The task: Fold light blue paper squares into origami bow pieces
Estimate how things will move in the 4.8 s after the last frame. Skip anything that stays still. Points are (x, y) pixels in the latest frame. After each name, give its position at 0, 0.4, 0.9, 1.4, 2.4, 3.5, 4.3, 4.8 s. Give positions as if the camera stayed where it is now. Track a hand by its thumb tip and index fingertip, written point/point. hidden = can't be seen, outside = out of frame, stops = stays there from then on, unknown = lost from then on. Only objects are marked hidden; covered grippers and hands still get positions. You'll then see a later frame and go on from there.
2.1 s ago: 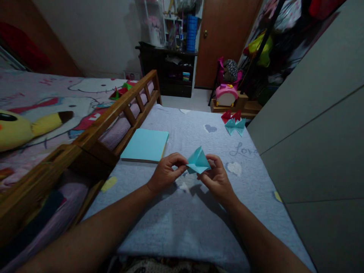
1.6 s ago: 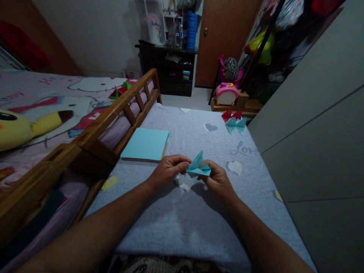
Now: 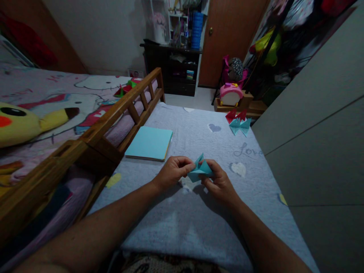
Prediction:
folded light blue origami paper: (200, 171) (200, 171) (201, 172) (205, 180) (203, 182) (203, 185) (203, 188) (204, 188)
left hand: (197, 166)/(194, 170) (197, 168)/(193, 171) (197, 169)/(192, 171) (201, 174)/(197, 177) (201, 171)/(196, 179) (201, 173)/(196, 182) stops
right hand: (202, 177)/(198, 167) (201, 177)/(199, 162) (211, 171)/(204, 161) (201, 170)/(204, 172) stops

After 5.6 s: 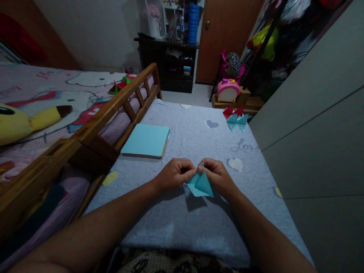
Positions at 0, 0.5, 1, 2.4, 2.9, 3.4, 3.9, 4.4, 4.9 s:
folded light blue origami paper: (200, 184) (201, 183) (200, 185) (201, 163) (201, 164) (202, 165) (203, 165) (202, 168) (202, 169)
left hand: (197, 172)/(193, 179) (196, 174)/(193, 178) (197, 178)/(192, 180) (193, 170)/(192, 170) (194, 170)/(193, 171) (194, 171)/(195, 173) (196, 173)/(197, 176) stops
right hand: (197, 169)/(200, 175) (197, 168)/(200, 174) (199, 165)/(202, 176) (198, 168)/(199, 171) (199, 170)/(196, 165) (195, 171)/(194, 169) (196, 170)/(196, 171) (201, 168)/(200, 169) (202, 167)/(203, 169)

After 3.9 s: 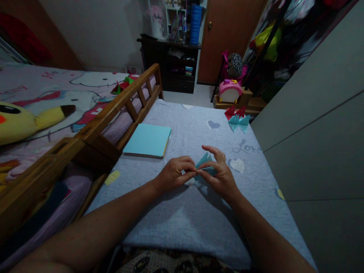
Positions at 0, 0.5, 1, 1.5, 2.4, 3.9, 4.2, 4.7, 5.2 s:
folded light blue origami paper: (205, 165) (203, 168) (204, 169) (204, 168) (203, 167) (205, 174) (205, 173) (204, 158) (204, 160)
left hand: (197, 173)/(198, 177) (197, 174)/(197, 177) (197, 174)/(197, 178) (196, 172)/(195, 174) (197, 168)/(196, 168) (196, 172)/(193, 177) (196, 171)/(193, 176) (195, 164)/(193, 165) (194, 167)/(196, 164)
right hand: (198, 171)/(197, 171) (202, 168)/(201, 170) (204, 167)/(205, 169) (216, 161)/(219, 146) (200, 167)/(204, 170) (206, 163)/(209, 167) (214, 158)/(216, 161) (202, 167)/(204, 157) (205, 164)/(205, 165)

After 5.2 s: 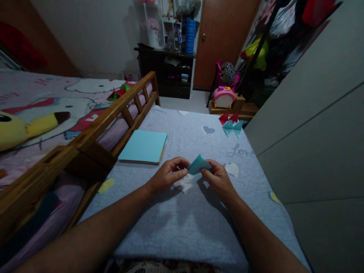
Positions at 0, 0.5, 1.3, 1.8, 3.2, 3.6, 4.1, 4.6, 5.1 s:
folded light blue origami paper: (198, 165) (194, 165) (191, 162) (189, 159) (197, 166) stops
left hand: (189, 172)/(191, 169) (190, 169)/(189, 169) (188, 167)/(191, 166) (185, 167)/(184, 164) (187, 167)/(188, 161) (186, 169)/(192, 164) (187, 173)/(191, 171) (187, 172)/(193, 172) (183, 169)/(183, 168)
right hand: (200, 169)/(200, 170) (198, 172)/(199, 163) (203, 168)/(204, 166) (196, 170)/(198, 169) (197, 168)/(196, 164) (196, 169)/(198, 168) (198, 171)/(202, 160) (198, 172)/(197, 171) (199, 170)/(199, 170)

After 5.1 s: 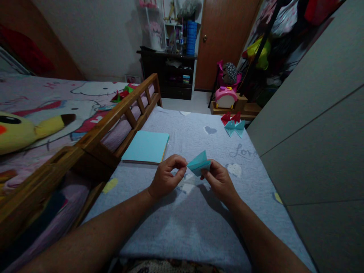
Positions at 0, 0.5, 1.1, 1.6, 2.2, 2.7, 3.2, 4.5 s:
left hand: (185, 169)/(185, 169) (187, 170)/(187, 170) (189, 168)/(188, 170) (190, 176)/(198, 170) (190, 170)/(186, 167) (189, 171)/(192, 164) (192, 174)/(197, 168) (190, 173)/(196, 172)
right hand: (201, 170)/(201, 171) (199, 173)/(197, 176) (198, 174)/(194, 175) (198, 174)/(195, 176) (201, 172)/(200, 174) stops

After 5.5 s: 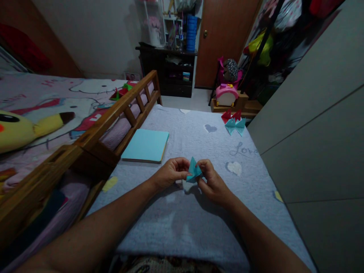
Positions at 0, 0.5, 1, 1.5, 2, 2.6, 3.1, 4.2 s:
left hand: (193, 177)/(191, 170) (195, 177)/(189, 171) (195, 176)/(189, 171) (193, 171)/(189, 167) (193, 170)/(190, 169) (192, 173)/(188, 168) (191, 173)/(188, 169) (190, 162)/(188, 168)
right hand: (199, 179)/(196, 170) (198, 180)/(193, 173) (198, 179)/(197, 166) (200, 174)/(197, 172) (197, 172)/(198, 168) (197, 176)/(192, 174) (196, 175)/(190, 170) (193, 177)/(190, 172)

